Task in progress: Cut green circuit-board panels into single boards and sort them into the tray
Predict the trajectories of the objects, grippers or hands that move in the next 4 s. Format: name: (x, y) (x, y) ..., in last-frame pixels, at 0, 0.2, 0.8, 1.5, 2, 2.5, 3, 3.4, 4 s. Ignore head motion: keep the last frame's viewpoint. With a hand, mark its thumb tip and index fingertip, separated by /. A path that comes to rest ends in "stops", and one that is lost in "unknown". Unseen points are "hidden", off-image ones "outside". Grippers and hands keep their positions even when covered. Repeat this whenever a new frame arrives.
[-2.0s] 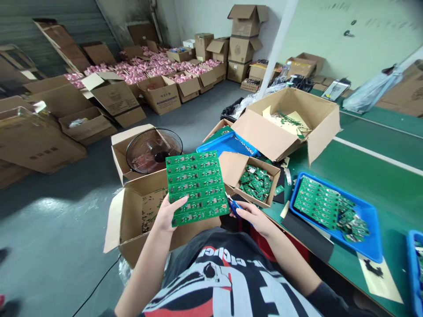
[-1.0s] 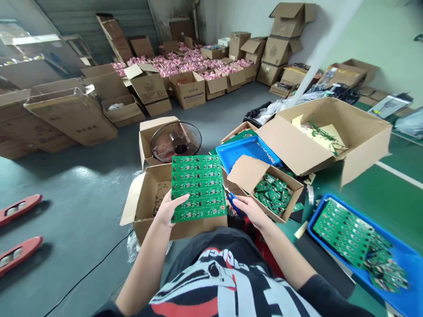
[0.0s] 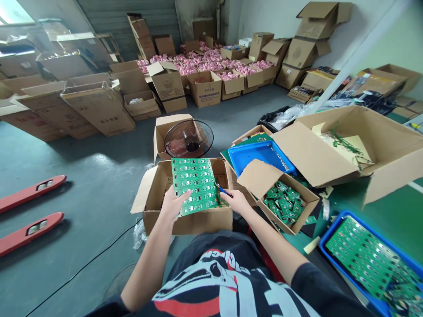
blue-handled cutters: (223, 190) (222, 191) (225, 188) (220, 189) (222, 188) (218, 182) (220, 183) (222, 183) (216, 177)
left hand: (194, 190)/(188, 184) (191, 191)/(186, 185) (189, 193)/(186, 183) (188, 194)/(184, 185) (185, 194)/(183, 185) (189, 195)/(184, 188) (187, 195)/(184, 186) (184, 196)/(183, 184) (190, 195)/(186, 188)
right hand: (220, 194)/(218, 195) (221, 194)/(218, 196) (223, 187)/(223, 194) (218, 186)/(216, 192) (222, 184)/(219, 191) (217, 185)/(218, 192) (217, 183)/(216, 187) (222, 178)/(218, 183) (214, 179)/(215, 186)

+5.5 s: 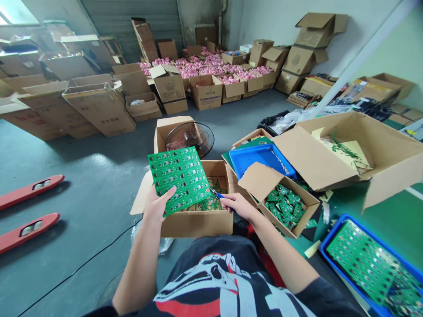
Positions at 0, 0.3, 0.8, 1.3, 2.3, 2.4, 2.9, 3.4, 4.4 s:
green circuit-board panel: (180, 179) (180, 181) (179, 179) (180, 178) (180, 178) (181, 179) (182, 180) (184, 180) (168, 178)
blue-handled cutters: (219, 196) (217, 195) (214, 195) (218, 193) (216, 190) (215, 190) (219, 188) (220, 188) (216, 179)
left hand: (178, 186)/(171, 175) (180, 186)/(172, 177) (179, 185)/(171, 177) (176, 186)/(170, 172) (178, 185)/(171, 175) (180, 185)/(173, 176) (179, 186)/(173, 175) (178, 188)/(173, 174) (170, 185)/(162, 176)
right hand: (219, 200)/(220, 208) (216, 200)/(214, 200) (213, 200)/(213, 197) (217, 195)/(214, 200) (215, 194)/(212, 195) (214, 195)/(212, 195) (218, 192)/(214, 196) (220, 192)/(216, 193) (215, 184)/(215, 188)

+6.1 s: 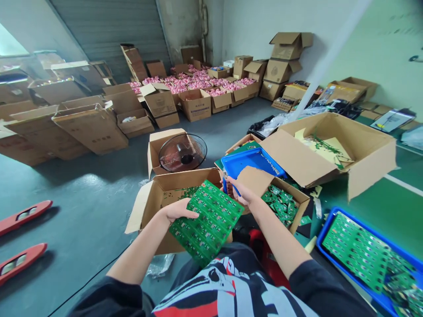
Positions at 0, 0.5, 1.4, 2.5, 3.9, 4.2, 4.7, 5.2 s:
green circuit-board panel: (207, 221) (192, 204) (189, 201) (186, 199) (177, 194) (176, 195) (172, 195) (179, 201)
blue-handled cutters: (227, 184) (222, 198) (212, 192) (213, 194) (213, 201) (211, 201) (208, 203) (214, 192)
left hand: (199, 218)/(207, 209) (185, 203)/(187, 198) (187, 200)/(185, 195) (183, 197)/(180, 192) (172, 196)/(168, 189) (175, 195)/(171, 191) (171, 196)/(167, 190) (173, 202)/(172, 193)
right hand: (227, 180)/(222, 184) (225, 196)/(217, 198) (211, 195)/(214, 203) (211, 197)/(213, 205) (212, 203)/(212, 210) (208, 205)/(209, 207) (205, 207)/(210, 215) (214, 195)/(212, 201)

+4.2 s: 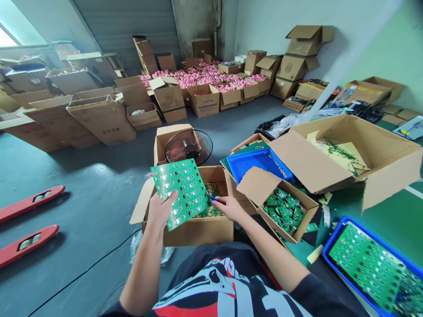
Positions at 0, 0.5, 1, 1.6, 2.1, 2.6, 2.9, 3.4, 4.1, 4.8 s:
green circuit-board panel: (180, 191) (176, 191) (182, 197) (189, 200) (187, 193) (185, 187) (241, 179) (318, 197) outside outside
blue-handled cutters: (214, 199) (212, 202) (218, 191) (221, 188) (216, 178) (233, 206) (303, 261) outside hidden hidden
left hand: (179, 191)/(175, 186) (175, 192)/(171, 186) (177, 198)/(176, 189) (185, 201)/(179, 189) unknown
right hand: (212, 203)/(212, 205) (209, 205)/(213, 213) (218, 194)/(216, 200) (219, 187)/(217, 194) (213, 179)/(216, 183) (229, 210)/(227, 210) (300, 253)/(293, 253) outside outside outside

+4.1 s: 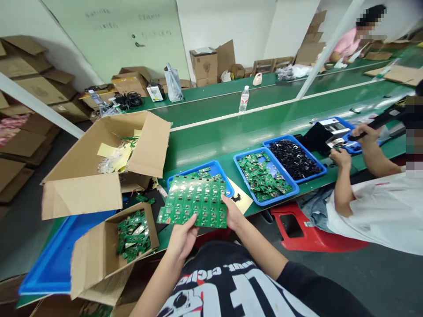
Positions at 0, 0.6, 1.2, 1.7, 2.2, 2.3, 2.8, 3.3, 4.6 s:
green circuit-board panel: (194, 202) (200, 195) (196, 199) (197, 200) (197, 200) (187, 202) (179, 199) (179, 202) (181, 199)
left hand: (198, 215)/(193, 206) (185, 205)/(185, 193) (189, 209)/(187, 204) (192, 209)/(187, 206) (192, 211)/(190, 208) (189, 210)/(186, 208) (177, 205)/(174, 200) (171, 211)/(179, 199) (174, 197)/(172, 194)
right hand: (221, 195)/(213, 194) (213, 191)/(213, 185) (205, 196)/(208, 190) (205, 197)/(208, 191) (206, 198)/(210, 192) (207, 195)/(210, 190) (197, 195)/(200, 189) (188, 179)/(184, 182) (187, 192)/(192, 188)

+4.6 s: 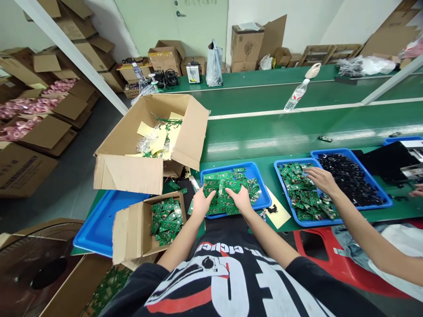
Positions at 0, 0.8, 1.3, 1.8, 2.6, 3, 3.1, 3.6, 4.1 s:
green circuit-board panel: (221, 195) (215, 194) (211, 200) (180, 208) (204, 200) (229, 190) (232, 190) (239, 186) (241, 187)
left hand: (216, 192)/(212, 187) (212, 192)/(212, 189) (216, 195)/(211, 191) (186, 206)/(184, 204) (205, 199)/(201, 195) (235, 192)/(229, 186) (239, 192)/(234, 186) (246, 191)/(239, 185) (241, 180)/(241, 185)
right hand: (227, 189)/(231, 185) (221, 182)/(219, 190) (218, 186)/(220, 194) (209, 194)/(211, 200) (205, 193)/(207, 199) (234, 186)/(233, 190) (239, 185)/(236, 189) (247, 184)/(246, 187) (248, 180)/(246, 185)

